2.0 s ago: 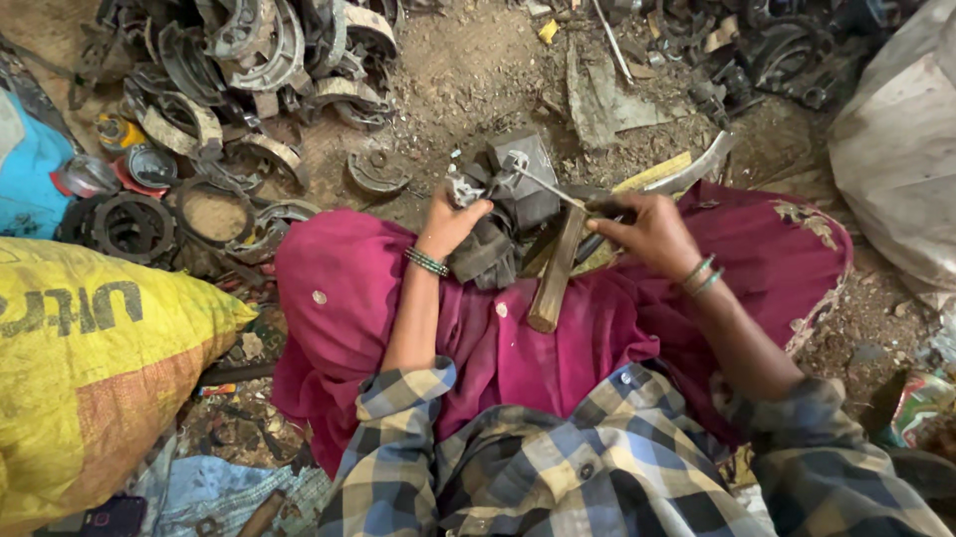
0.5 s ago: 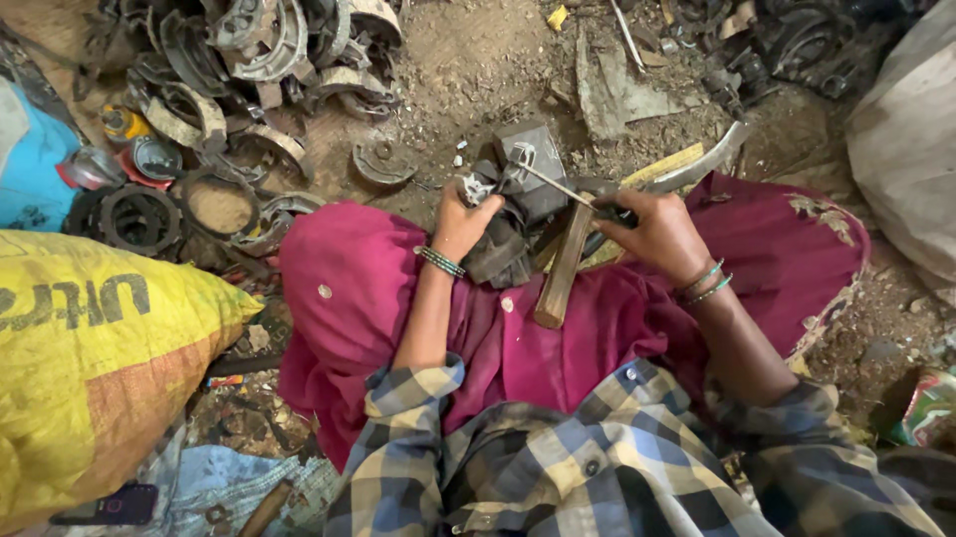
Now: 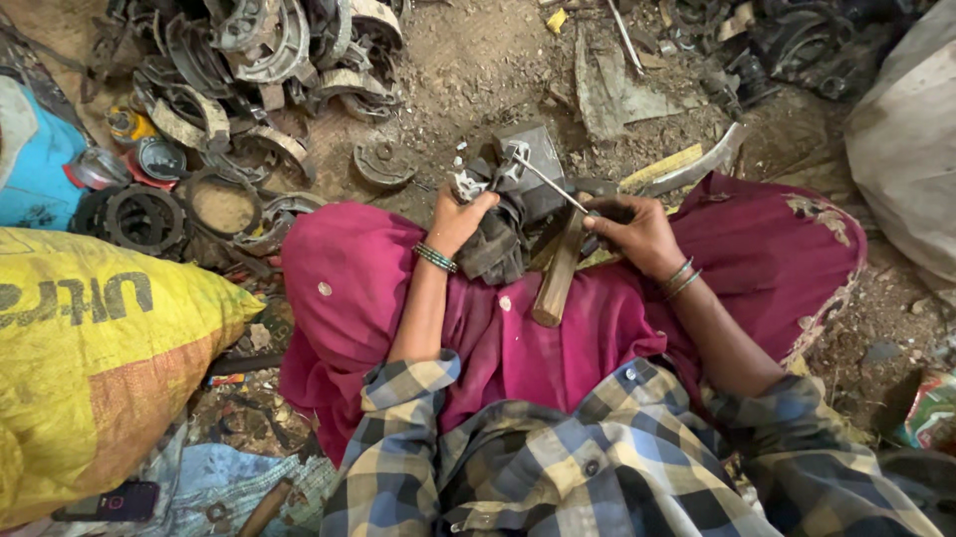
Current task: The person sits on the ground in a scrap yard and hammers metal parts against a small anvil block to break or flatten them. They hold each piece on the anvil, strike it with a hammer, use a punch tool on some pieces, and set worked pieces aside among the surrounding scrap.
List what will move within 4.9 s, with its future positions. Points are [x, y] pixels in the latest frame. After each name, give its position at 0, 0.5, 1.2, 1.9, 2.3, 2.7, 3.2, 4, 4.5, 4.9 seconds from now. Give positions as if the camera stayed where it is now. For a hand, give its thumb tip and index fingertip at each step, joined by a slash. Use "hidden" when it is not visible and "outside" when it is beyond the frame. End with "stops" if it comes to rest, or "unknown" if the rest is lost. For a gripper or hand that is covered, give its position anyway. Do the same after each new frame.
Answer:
green-handled screwdriver: [575, 204] [603, 158] [592, 197] [583, 212] [573, 219] [571, 217] [572, 211] [564, 211] stops
dark grey rag: [493, 245] [515, 251] [509, 230] [530, 257] [531, 254] [531, 252] [531, 250] [522, 244] stops
curved metal brake shoe: [490, 173] [520, 190] [494, 170] [515, 183] [515, 179] [513, 177] [512, 176] [505, 171] stops
left hand: [496, 194]/[491, 191] [522, 210]/[516, 200] [499, 189]/[496, 189] [533, 203]/[502, 189] [528, 199]/[502, 187] [524, 195]/[500, 186] [524, 195]/[489, 177] [509, 191]/[500, 188] [513, 191]/[499, 183] [504, 189]/[497, 188]
right hand: [589, 223]/[586, 207] [613, 183]/[612, 168] [608, 223]/[610, 194] [598, 241]/[594, 212] [587, 257]/[585, 222] [582, 253]/[583, 220] [585, 245]/[582, 213] [575, 244]/[577, 212] stops

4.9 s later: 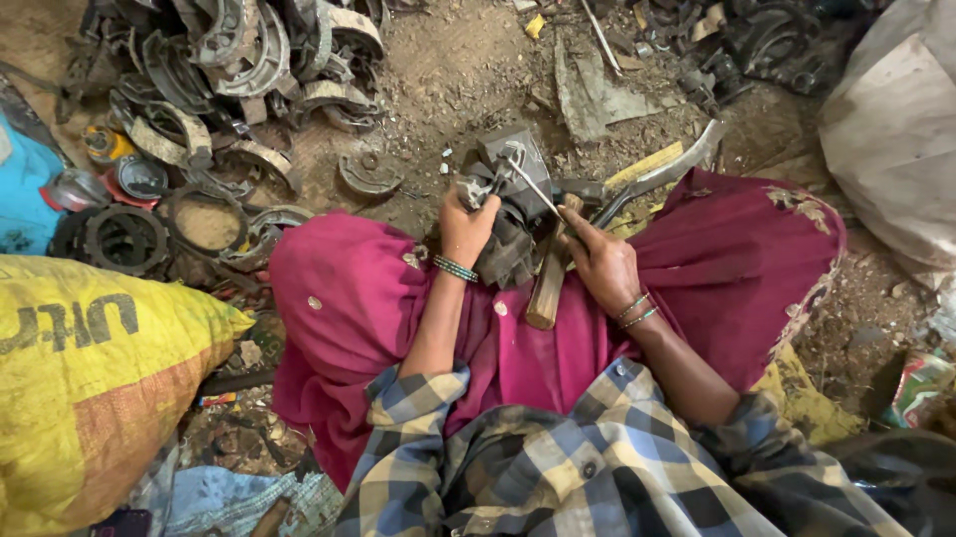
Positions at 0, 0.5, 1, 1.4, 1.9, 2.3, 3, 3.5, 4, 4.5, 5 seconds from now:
green-handled screwdriver: [553, 209] [618, 165] [566, 208] [568, 189] [569, 176] [550, 173] [554, 177] [554, 176] [556, 178] [552, 179] [550, 183]
dark grey rag: [508, 248] [512, 261] [506, 259] [506, 259] [511, 263] [502, 249] [497, 256] [500, 254] [490, 260] [497, 250] [456, 215]
curved metal brake shoe: [490, 176] [493, 185] [489, 184] [492, 184] [494, 185] [480, 179] [482, 180] [483, 176] [483, 182] [485, 173] [470, 152]
left hand: [491, 194]/[484, 194] [504, 210]/[494, 209] [491, 202]/[481, 207] [495, 203]/[481, 197] [498, 205]/[480, 194] [483, 198]/[479, 202] [486, 200]/[472, 193] [487, 193]/[471, 184] [491, 203]/[472, 193] [493, 188]/[471, 181] [476, 160]/[446, 176]
right hand: [566, 243]/[564, 212] [621, 208]/[630, 177] [580, 238]/[581, 207] [582, 214]/[576, 186] [585, 199]/[589, 171] [562, 199]/[564, 172] [559, 199]/[565, 174] [560, 197]/[566, 169] [567, 195]/[580, 170] [563, 198]/[583, 191] [552, 195]/[564, 196]

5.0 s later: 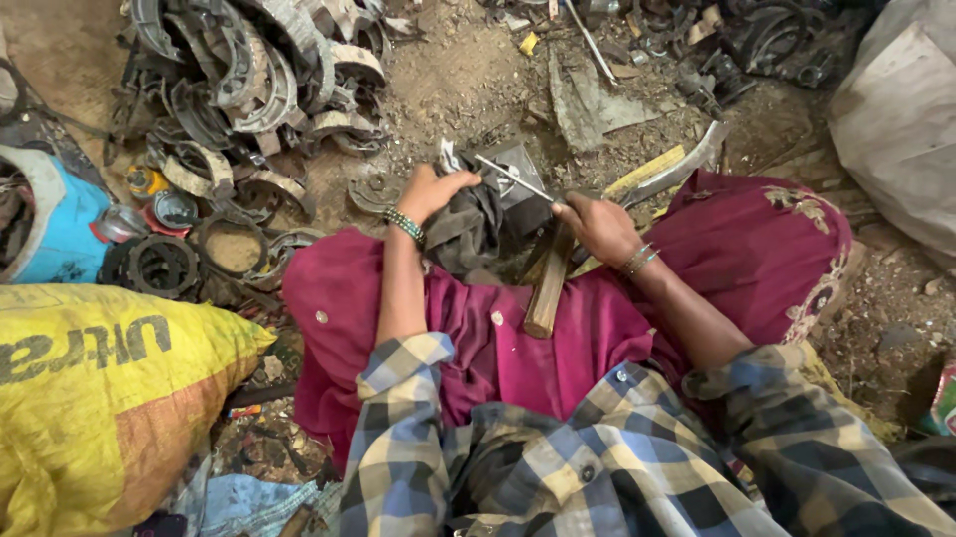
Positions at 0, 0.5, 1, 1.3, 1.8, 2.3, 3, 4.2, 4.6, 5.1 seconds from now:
green-handled screwdriver: [545, 195] [658, 137] [671, 136] stops
wooden-handled hammer: [556, 265] [556, 265] [556, 265] [575, 244] [597, 210] [554, 201] [577, 188] [587, 277] stops
dark grey rag: [463, 230] [467, 246] [480, 241] [483, 243] [489, 238] [495, 233] [493, 246] [482, 247] [470, 231] [519, 240]
curved metal brake shoe: [474, 169] [472, 185] [485, 176] [491, 179] [493, 176] [495, 174] [504, 182] [551, 203] hidden hidden
left hand: [479, 176]/[452, 193] [474, 199]/[471, 201] [486, 193]/[483, 193] [488, 190]/[487, 192] [487, 183]/[483, 192] [490, 176]/[478, 190] [498, 189]/[492, 182] [478, 220]/[474, 192] [457, 200]/[455, 185] [503, 248]/[514, 214]
right hand: [555, 206]/[568, 206] [652, 155]/[670, 155] [579, 217]/[572, 219] [568, 216]/[562, 228] [592, 263]/[610, 219] [559, 244]/[579, 201] [574, 224]/[587, 203] [596, 210]/[602, 188] outside [521, 272]/[522, 192]

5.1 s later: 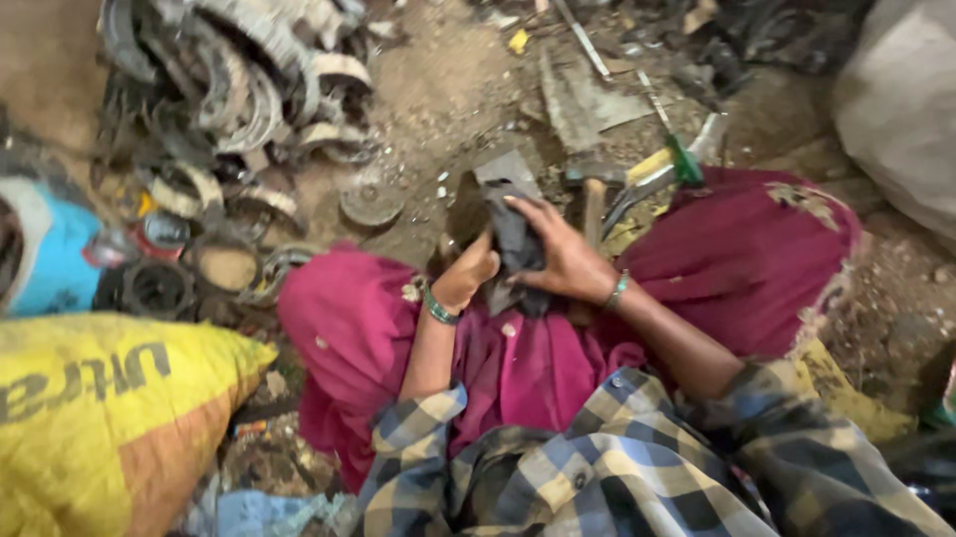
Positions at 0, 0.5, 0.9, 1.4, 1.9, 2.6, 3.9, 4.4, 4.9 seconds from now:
dark grey rag: [517, 246] [572, 216] [560, 215] [563, 205] [564, 213] [550, 228] [531, 225] [465, 239] [469, 207]
curved brake shoe with brown lining: [369, 213] hidden hidden hidden [442, 184] [556, 205] [542, 195] [476, 219] [477, 197]
left hand: [500, 254]/[510, 217] [405, 188]/[387, 181] [353, 195]/[350, 197] [368, 181]/[346, 175] [440, 178]/[422, 169] [549, 226]/[531, 216] [542, 245]/[511, 208] [481, 249]/[456, 223] [484, 220]/[458, 184]
right hand: [520, 279]/[517, 199] [567, 208]/[579, 167] [557, 213]/[576, 164] [556, 196]/[576, 149] [559, 210]/[561, 168] [540, 239]/[549, 194] [533, 244]/[547, 192] [525, 277]/[507, 234] [566, 211]/[565, 195]

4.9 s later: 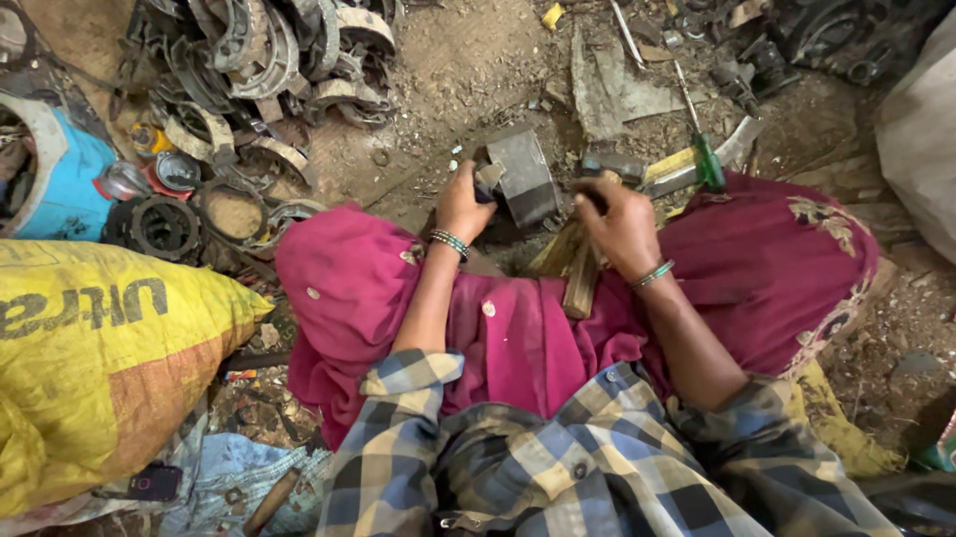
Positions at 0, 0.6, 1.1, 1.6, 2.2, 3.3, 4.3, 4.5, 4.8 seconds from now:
wooden-handled hammer: [590, 246] [568, 245] [505, 265] [466, 253] [592, 271] [521, 193] [687, 221] [601, 255] [405, 256]
dark grey rag: [482, 183] [491, 180] [506, 172] [510, 170] [519, 171] [518, 167] [510, 172] [517, 171] [521, 173]
curved brake shoe with brown lining: [490, 175] [497, 170] [509, 162] [515, 157] [526, 157] [522, 154] [515, 161] [522, 158] [524, 161]
left hand: [496, 199]/[474, 158] [497, 188]/[488, 153] [506, 178]/[497, 149] [508, 181]/[499, 151] [517, 183]/[505, 148] [513, 173]/[502, 146] [519, 182]/[493, 154] stops
right hand: [579, 200]/[580, 183] [599, 195]/[589, 203] [593, 220]/[603, 218] [566, 237]/[588, 217] [703, 187]/[726, 138] [645, 179]/[666, 173] [781, 148]/[820, 103] [723, 204]/[757, 163] [582, 211]/[606, 193]

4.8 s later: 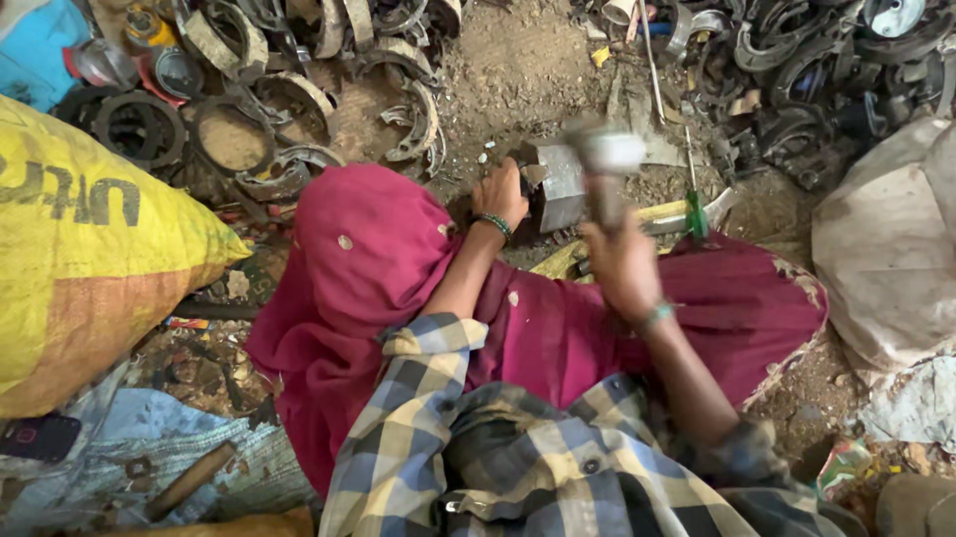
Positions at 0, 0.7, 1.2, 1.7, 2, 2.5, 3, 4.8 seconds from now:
wooden-handled hammer: [605, 194] [727, 188] [870, 208] [728, 135] [844, 215] [855, 178] [674, 168] [579, 199]
right hand: [596, 229]/[617, 218] [638, 213]/[666, 187] [926, 169]/[880, 173] [710, 193]/[709, 202] [855, 185]/[841, 178] [854, 160]/[820, 192] [665, 201]/[673, 215] [594, 218]/[618, 208]

